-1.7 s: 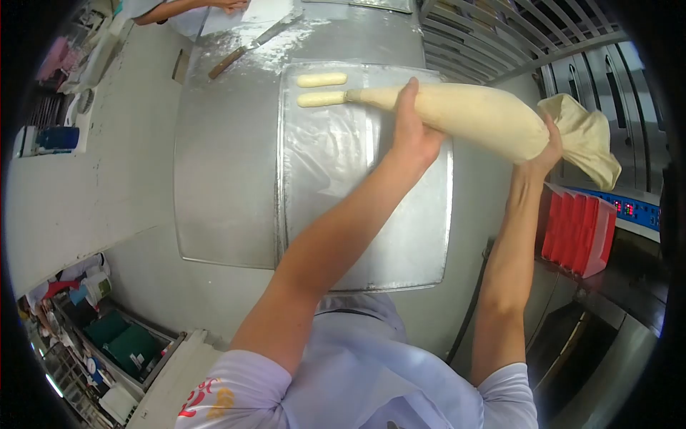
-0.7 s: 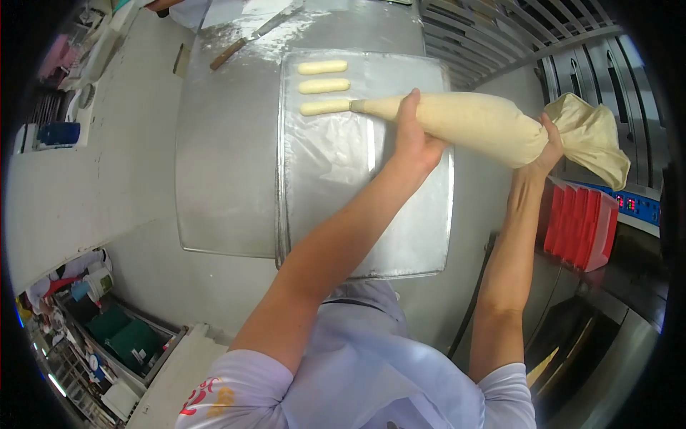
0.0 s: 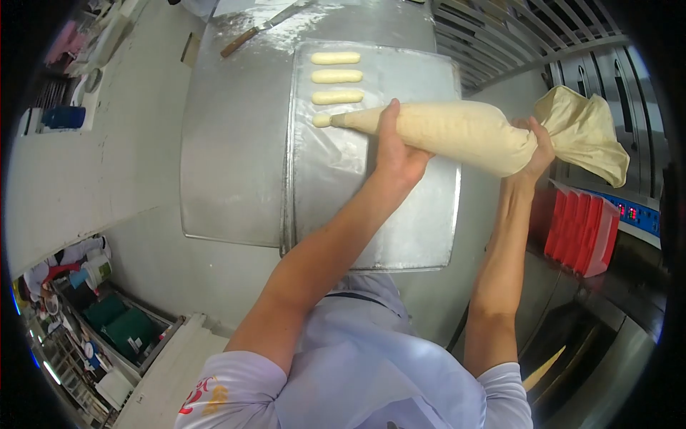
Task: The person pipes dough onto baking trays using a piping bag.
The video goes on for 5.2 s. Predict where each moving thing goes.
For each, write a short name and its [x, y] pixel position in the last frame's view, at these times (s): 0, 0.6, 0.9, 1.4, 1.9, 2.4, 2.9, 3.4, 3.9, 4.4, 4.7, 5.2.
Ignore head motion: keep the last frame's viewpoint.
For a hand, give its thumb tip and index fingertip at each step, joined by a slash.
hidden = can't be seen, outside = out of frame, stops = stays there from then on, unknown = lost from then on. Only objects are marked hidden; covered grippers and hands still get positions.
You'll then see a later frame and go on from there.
cream cloth piping bag: [467, 132] [479, 159] [463, 161] [469, 166] [483, 184] [458, 190] [483, 200] [456, 215] [461, 217] [480, 233] [450, 244] [465, 253]
left hand: [398, 109]/[421, 104] [419, 120]/[440, 118] [386, 127]/[415, 125] [402, 133]/[427, 132] [420, 145]/[442, 144] [391, 160]/[417, 158] [427, 166]/[449, 166] [391, 187]/[417, 183] [397, 190]/[423, 186] [426, 204]/[445, 199] [389, 222]/[416, 214] [417, 260]/[437, 232]
right hand: [534, 122]/[529, 130] [546, 176]/[535, 155] [535, 162]/[523, 159] [536, 164]/[527, 161] [552, 192]/[543, 183] [529, 185]/[518, 186] [553, 211]/[541, 195] [524, 213]/[513, 213] [525, 212]/[518, 214] [542, 237]/[534, 226] [517, 236]/[507, 234] [529, 244]/[522, 246]

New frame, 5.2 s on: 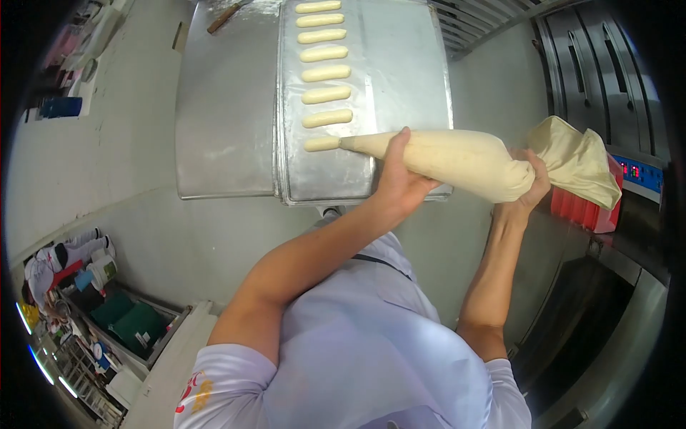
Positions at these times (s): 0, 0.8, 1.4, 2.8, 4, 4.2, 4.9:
cream cloth piping bag: [466, 160] [445, 183] [473, 194] [488, 21] [494, 38] [497, 40] [507, 58]
left hand: [415, 157]/[433, 137] [380, 157]/[404, 157] [418, 164]/[439, 167] outside [446, 8]/[462, 15] [449, 11]/[465, 17] [463, 22]/[474, 29]
right hand: [533, 154]/[525, 157] [512, 168]/[508, 187] [535, 186]/[530, 197] [530, 22]/[517, 16] [538, 39]/[531, 36] [537, 39]/[533, 40] [551, 62]/[546, 61]

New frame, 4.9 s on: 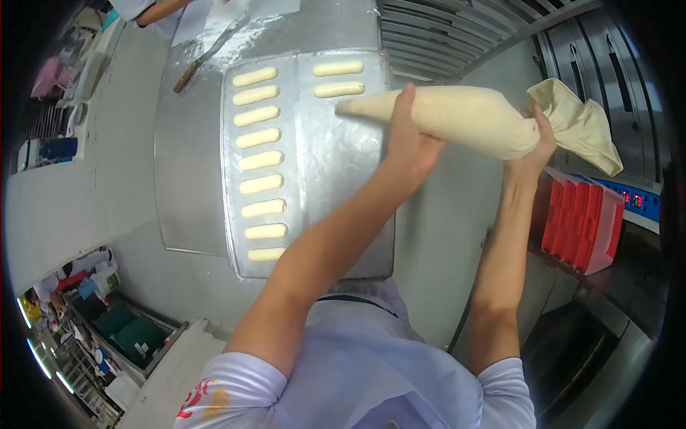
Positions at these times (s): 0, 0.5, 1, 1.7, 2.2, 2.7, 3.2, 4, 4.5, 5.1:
cream cloth piping bag: [475, 117] [468, 118] [495, 133] [461, 145] [490, 157] [460, 168] [485, 183] [463, 201] [488, 211] [457, 232]
left hand: [410, 83]/[432, 84] [403, 95]/[426, 92] [439, 102]/[457, 102] [399, 129]/[423, 118] [433, 127]/[456, 130] unknown
right hand: [537, 112]/[531, 112] [523, 103]/[523, 109] [552, 140]/[538, 127] [521, 135]/[510, 132] [542, 150]/[536, 148] [521, 159]/[514, 164] [538, 172]/[532, 174] [520, 185]/[515, 196] [541, 201]/[536, 204] [512, 213]/[509, 226]

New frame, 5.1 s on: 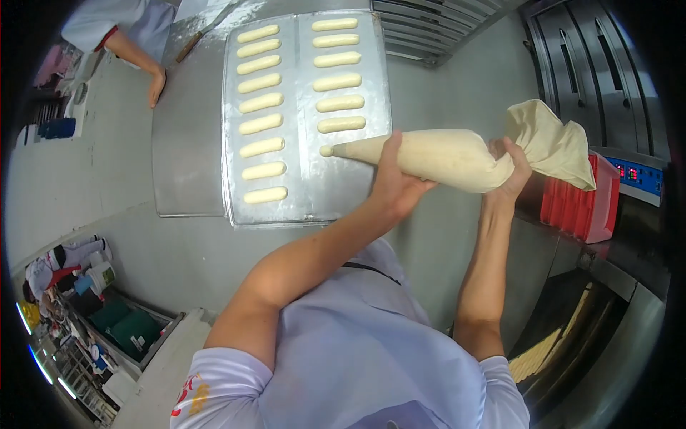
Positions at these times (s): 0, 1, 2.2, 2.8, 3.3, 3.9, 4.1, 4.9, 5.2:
cream cloth piping bag: [457, 158] [462, 183] [481, 203] [457, 211] [480, 219] [473, 244] [469, 249] [427, 260] [399, 284]
left hand: [398, 134]/[418, 137] [410, 158]/[427, 158] [430, 175]/[444, 176] [404, 186]/[421, 187] [433, 191]/[446, 194] [478, 301]/[476, 245] [472, 319]/[465, 250] [429, 331]/[419, 278] [383, 352]/[382, 310]
right hand: [508, 139]/[507, 152] [522, 178]/[513, 182] [537, 197]/[529, 200] [508, 194]/[508, 209] [529, 207]/[526, 218] [502, 248]/[499, 226] [483, 241]/[478, 218] [465, 236]/[449, 216] [439, 271]/[431, 246]

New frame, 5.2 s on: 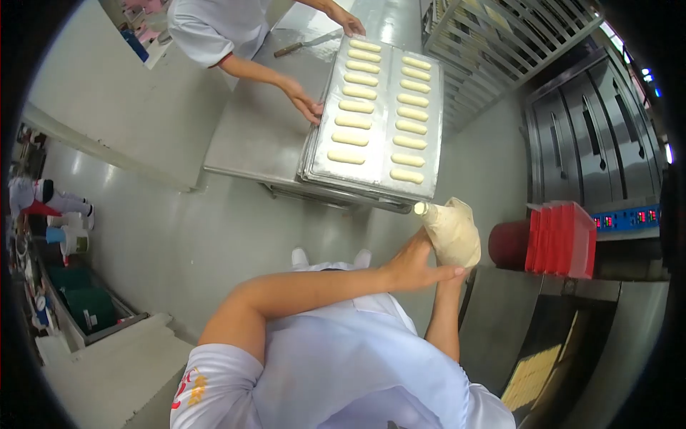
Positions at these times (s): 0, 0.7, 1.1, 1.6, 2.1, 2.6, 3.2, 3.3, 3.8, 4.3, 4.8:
cream cloth piping bag: [453, 233] [454, 207] [459, 119] [435, 76] [426, 74] [436, 79] [428, 85] [427, 86] [441, 91] [428, 92] [436, 99]
left hand: [458, 271]/[457, 227] [463, 199]/[458, 173] [456, 96]/[451, 97] [401, 52]/[412, 59] [389, 54]/[402, 61] [402, 59]/[416, 65] [397, 63]/[408, 67] [394, 64]/[405, 68] [407, 69]/[420, 77] [396, 76]/[407, 79] [402, 79]/[414, 84]
right hand: [475, 240]/[467, 223] [493, 237]/[478, 210] [497, 145]/[488, 132] [473, 85]/[463, 82] [460, 72]/[452, 72] [467, 75]/[465, 78] [466, 87]/[462, 88] [463, 86]/[459, 88] [472, 88]/[471, 91] [464, 87]/[462, 93] [467, 93]/[469, 102]

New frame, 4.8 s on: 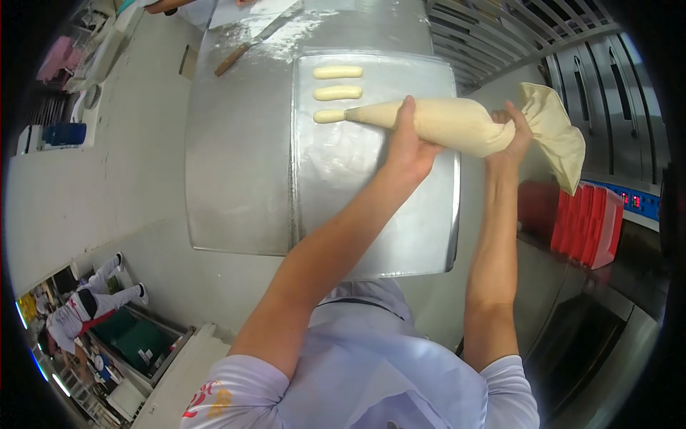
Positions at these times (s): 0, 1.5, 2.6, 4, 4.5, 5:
cream cloth piping bag: [464, 125] [484, 164] [468, 177] [475, 217] [440, 237] [465, 247]
left hand: [409, 103]/[429, 100] [434, 134]/[449, 131] [418, 155]/[438, 153] [434, 196]/[446, 191] [390, 216]/[409, 209] [430, 235]/[441, 218]
right hand: [509, 107]/[512, 124] [544, 171]/[526, 149] [513, 162]/[512, 179] [520, 202]/[519, 215] [486, 214]/[486, 234] [507, 225]/[508, 243]

